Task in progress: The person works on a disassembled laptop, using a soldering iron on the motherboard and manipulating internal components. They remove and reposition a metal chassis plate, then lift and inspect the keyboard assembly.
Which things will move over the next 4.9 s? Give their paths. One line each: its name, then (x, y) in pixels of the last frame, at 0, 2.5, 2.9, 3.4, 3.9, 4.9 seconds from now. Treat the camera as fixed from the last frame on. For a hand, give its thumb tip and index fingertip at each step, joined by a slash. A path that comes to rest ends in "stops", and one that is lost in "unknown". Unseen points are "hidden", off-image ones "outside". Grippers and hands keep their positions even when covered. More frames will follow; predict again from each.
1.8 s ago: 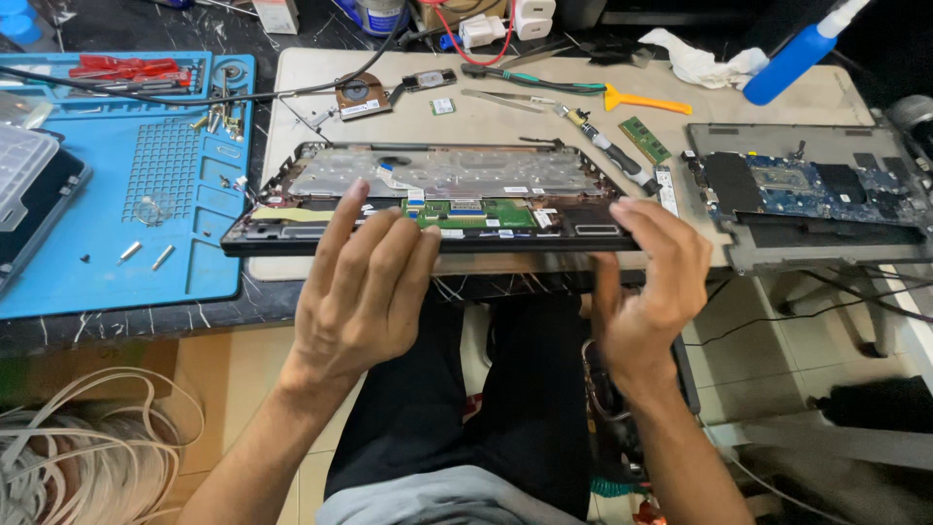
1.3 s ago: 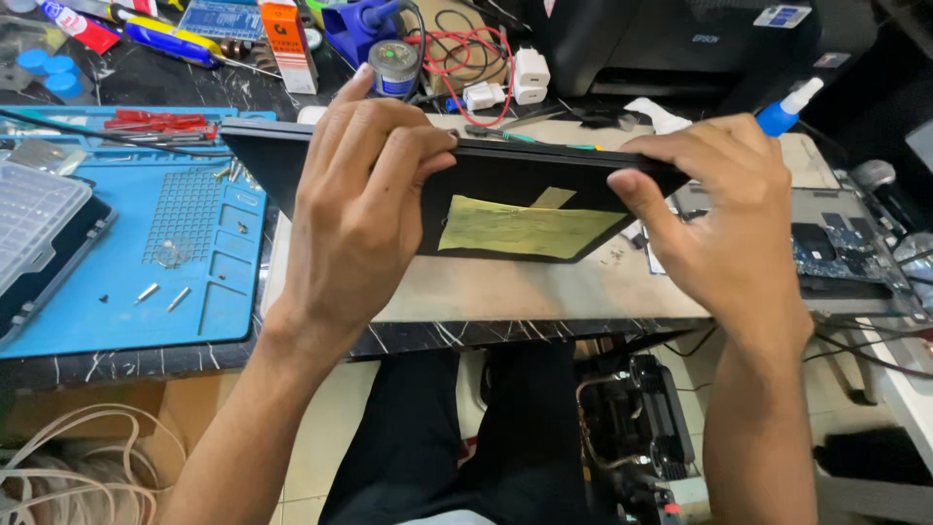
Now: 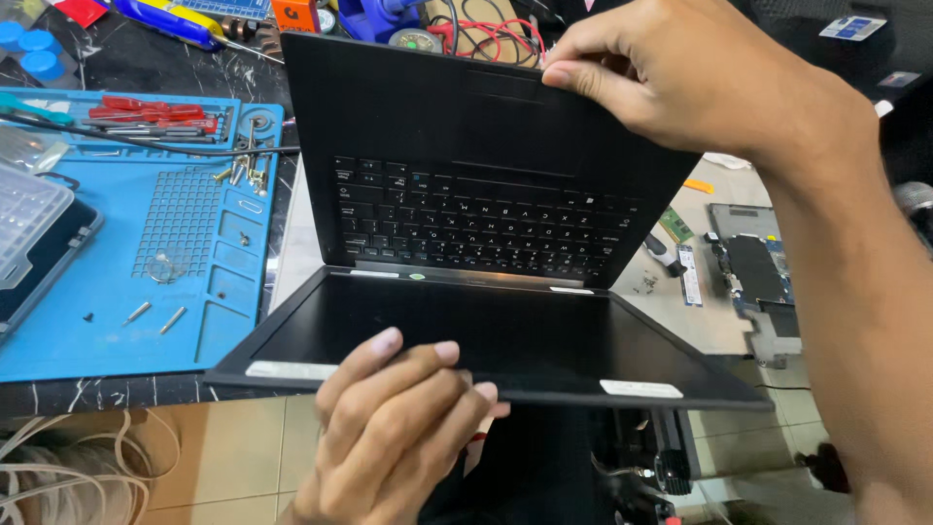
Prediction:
black Dell laptop with exposed chassis: (474, 248) (470, 202) (470, 199) (465, 203) (474, 237) (464, 233)
keyboard assembly with silver metal backplate: (474, 222) (461, 157) (460, 160) (465, 166) (480, 194) (464, 201)
left hand: (492, 406)/(491, 391) (411, 161)/(278, 35) (386, 122)/(297, 33) (357, 131)/(294, 65) (329, 221)/(305, 211) (335, 287)/(332, 294)
right hand: (555, 78)/(558, 88) (573, 138)/(637, 5) (574, 130)/(631, 3) (565, 130)/(637, 67) (591, 217)/(657, 210) (446, 243)/(451, 233)

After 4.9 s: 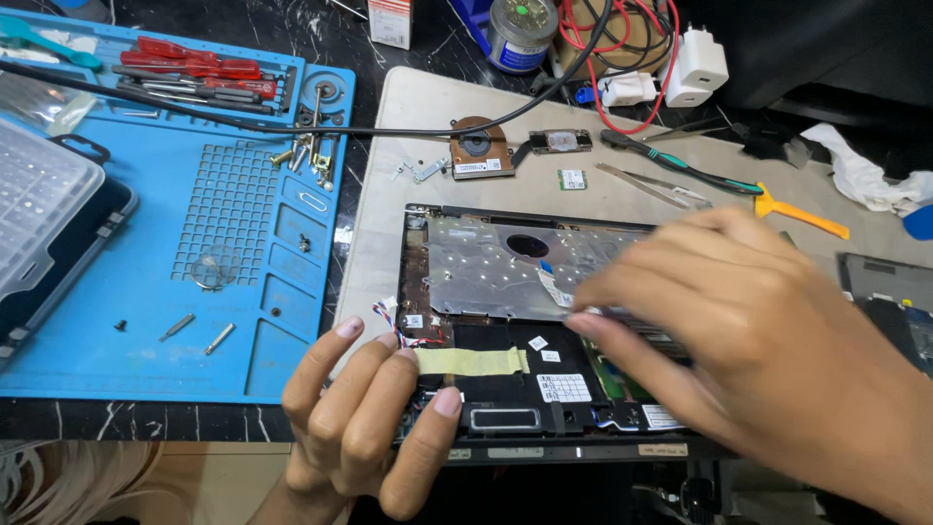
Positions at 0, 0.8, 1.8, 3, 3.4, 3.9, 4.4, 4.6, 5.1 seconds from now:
black Dell laptop with exposed chassis: (627, 343) (612, 341) (547, 335) (561, 299) (592, 307) (575, 304) (578, 302) (566, 297) (585, 304)
keyboard assembly with silver metal backplate: (612, 277) (588, 267) (528, 267) (568, 260) (582, 250) (570, 251) (567, 244) stops
left hand: (433, 380)/(438, 405) (464, 434)/(463, 404) (486, 428)/(470, 388) (413, 316)/(397, 263) (413, 293)/(430, 278) (425, 276)/(440, 281) (414, 275)/(444, 275) (411, 263)/(446, 268) (418, 267)/(445, 274)
right hand: (581, 332)/(583, 313) (478, 325)/(476, 290) (497, 322)/(425, 299) (506, 304)/(446, 287) (505, 306)/(443, 288) (511, 302)/(448, 287) (516, 294)/(475, 285) (511, 277)/(483, 265) (512, 294)/(522, 272)

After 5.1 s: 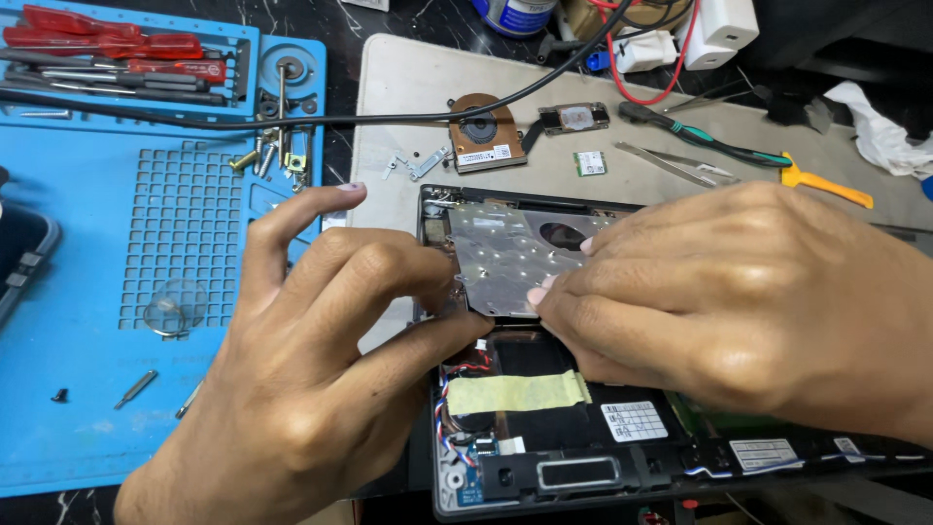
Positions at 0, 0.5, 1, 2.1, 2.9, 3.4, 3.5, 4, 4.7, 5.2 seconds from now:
black Dell laptop with exposed chassis: (663, 357) (670, 356) (671, 359) (668, 356) (669, 358) (637, 353) (642, 353) (630, 352) (630, 338) (652, 373)
keyboard assembly with silver metal backplate: (634, 267) (657, 269) (654, 271) (658, 272) (653, 276) (667, 281) (665, 280) (664, 283) (661, 290) (687, 322)
left hand: (436, 314)/(470, 319) (434, 333)/(477, 328) (442, 330)/(476, 332) (418, 331)/(479, 320) (442, 340)/(488, 334) (381, 368)/(464, 315) (387, 363)/(462, 312) (387, 385)/(439, 324) (471, 468)/(529, 450) (511, 496)/(525, 503)
right hand: (557, 338)/(564, 305) (565, 311)/(571, 305) (601, 321)/(596, 286) (618, 316)/(581, 277) (624, 337)/(595, 310) (623, 323)/(646, 321) (624, 318)/(664, 323) (618, 344)/(646, 331) (872, 421)/(839, 353) (799, 521)/(815, 457)

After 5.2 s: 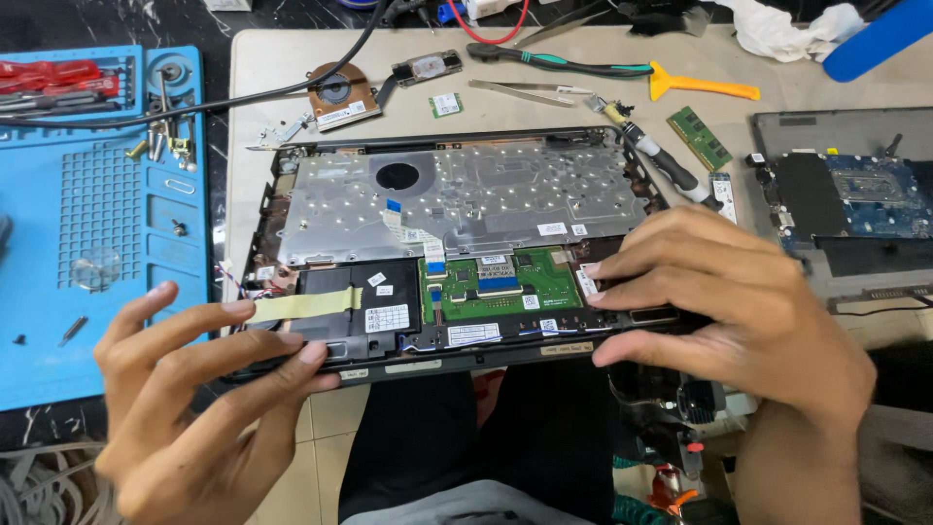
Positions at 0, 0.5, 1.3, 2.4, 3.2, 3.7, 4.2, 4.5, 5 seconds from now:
keyboard assembly with silver metal backplate: (455, 200) (455, 212) (447, 207) (445, 210) stops
left hand: (323, 361)/(323, 360) (348, 376)/(352, 377) (433, 329)/(422, 299) (508, 272)/(523, 231) (501, 272)/(543, 216) (521, 266)/(551, 222) (523, 268)/(553, 226) (527, 273)/(552, 229) (510, 271)/(556, 224)
right hand: (597, 366)/(597, 305) (556, 367)/(573, 330) (545, 288)/(547, 259) (545, 261)/(536, 232) (601, 267)/(610, 225) (586, 257)/(602, 214) (588, 256)/(603, 211) (590, 268)/(613, 203) (595, 248)/(608, 210)

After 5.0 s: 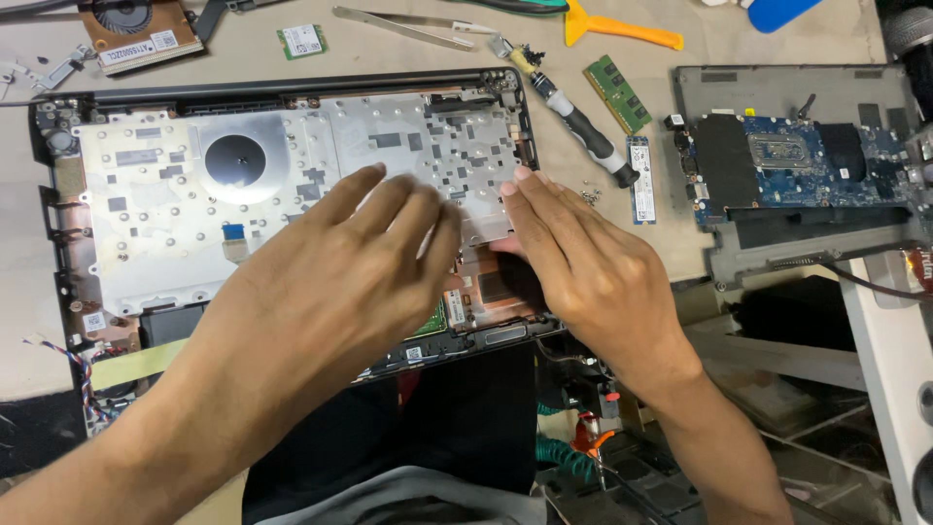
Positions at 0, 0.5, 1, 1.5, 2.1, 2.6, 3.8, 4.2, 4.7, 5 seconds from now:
black Dell laptop with exposed chassis: (299, 245) (299, 245) (299, 245) (299, 245) (299, 245) (299, 245) (326, 217) (323, 220) (332, 215) (322, 235)
keyboard assembly with silver metal backplate: (299, 200) (301, 205) (301, 203) (308, 208) (308, 194) (311, 190) (330, 174) (335, 176) (339, 159) (327, 159)
left hand: (395, 266)/(447, 206) (487, 272)/(492, 160) (484, 270)/(514, 151) (470, 272)/(539, 93) (482, 252)/(412, 42) (478, 252)/(416, 97) (471, 206)/(539, 178) (452, 206)/(551, 179) (447, 184)/(567, 152) (469, 202)/(576, 128)
right hand: (496, 232)/(509, 188) (498, 232)/(520, 194) (499, 230)/(521, 202) (493, 236)/(517, 202) (504, 225)/(513, 170) (527, 217)/(508, 173) (536, 243)/(551, 187) (534, 346)/(543, 253) (538, 316)/(570, 268) (557, 362)/(579, 285)

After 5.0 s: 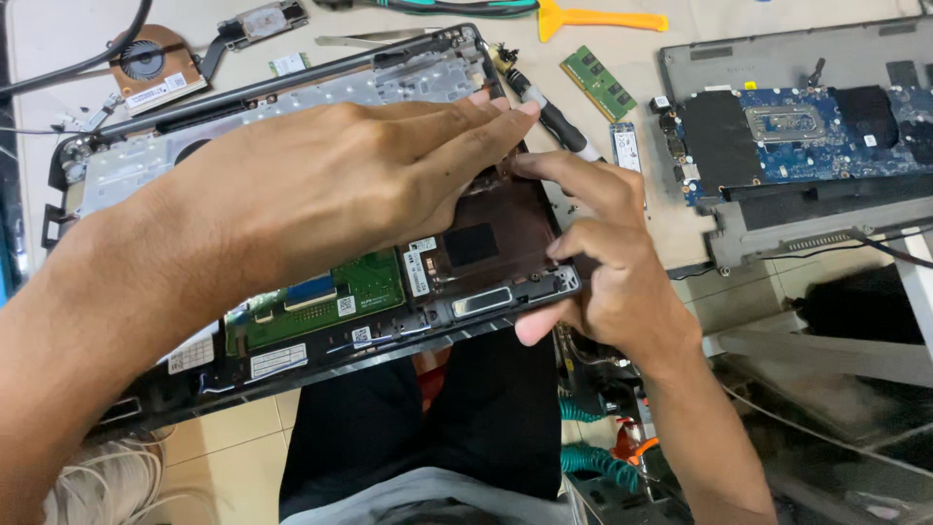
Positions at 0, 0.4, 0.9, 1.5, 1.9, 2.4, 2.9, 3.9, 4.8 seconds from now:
black Dell laptop with exposed chassis: (299, 233) (284, 246) (279, 244) (288, 234) stops
keyboard assembly with silver metal backplate: (284, 160) (272, 160) (280, 152) (311, 149) (308, 161) (300, 173) (296, 191) (281, 200) (281, 196)
left hand: (430, 193)/(519, 110) (405, 172)/(521, 106) (393, 183)/(515, 99) (420, 205)/(516, 115) (423, 208)/(523, 140) (409, 200)/(521, 149) (418, 223)/(497, 183) (457, 242)/(465, 191) (366, 254)/(399, 202)
right hand: (525, 345)/(553, 269) (542, 348)/(522, 218) (541, 352)/(518, 215) (526, 375)/(517, 232) (541, 380)/(516, 235) (512, 366)/(515, 235) (483, 332)/(509, 274) (482, 234)/(444, 178) (459, 245)/(435, 188)

